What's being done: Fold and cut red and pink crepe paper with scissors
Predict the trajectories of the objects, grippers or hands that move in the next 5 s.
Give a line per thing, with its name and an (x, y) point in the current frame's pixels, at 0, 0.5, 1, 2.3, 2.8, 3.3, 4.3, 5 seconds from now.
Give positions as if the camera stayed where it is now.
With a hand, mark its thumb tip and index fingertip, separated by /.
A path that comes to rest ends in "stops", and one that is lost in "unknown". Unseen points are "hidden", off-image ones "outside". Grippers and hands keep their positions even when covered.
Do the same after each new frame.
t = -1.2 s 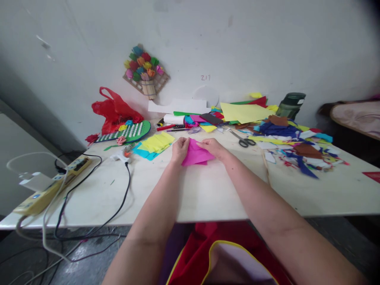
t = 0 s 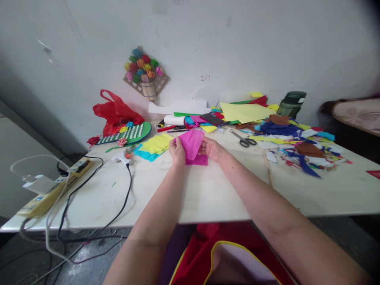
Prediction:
pink crepe paper sheet: (193, 147) (197, 147) (197, 148) (197, 151) (197, 151) (197, 150) (197, 157) (196, 159)
right hand: (201, 135)/(197, 142) (192, 143)/(193, 141) (195, 148)/(196, 144) (197, 141)/(194, 140) (196, 141)/(193, 137) (198, 142)/(196, 134) (198, 144)/(196, 143) (199, 146)/(200, 146)

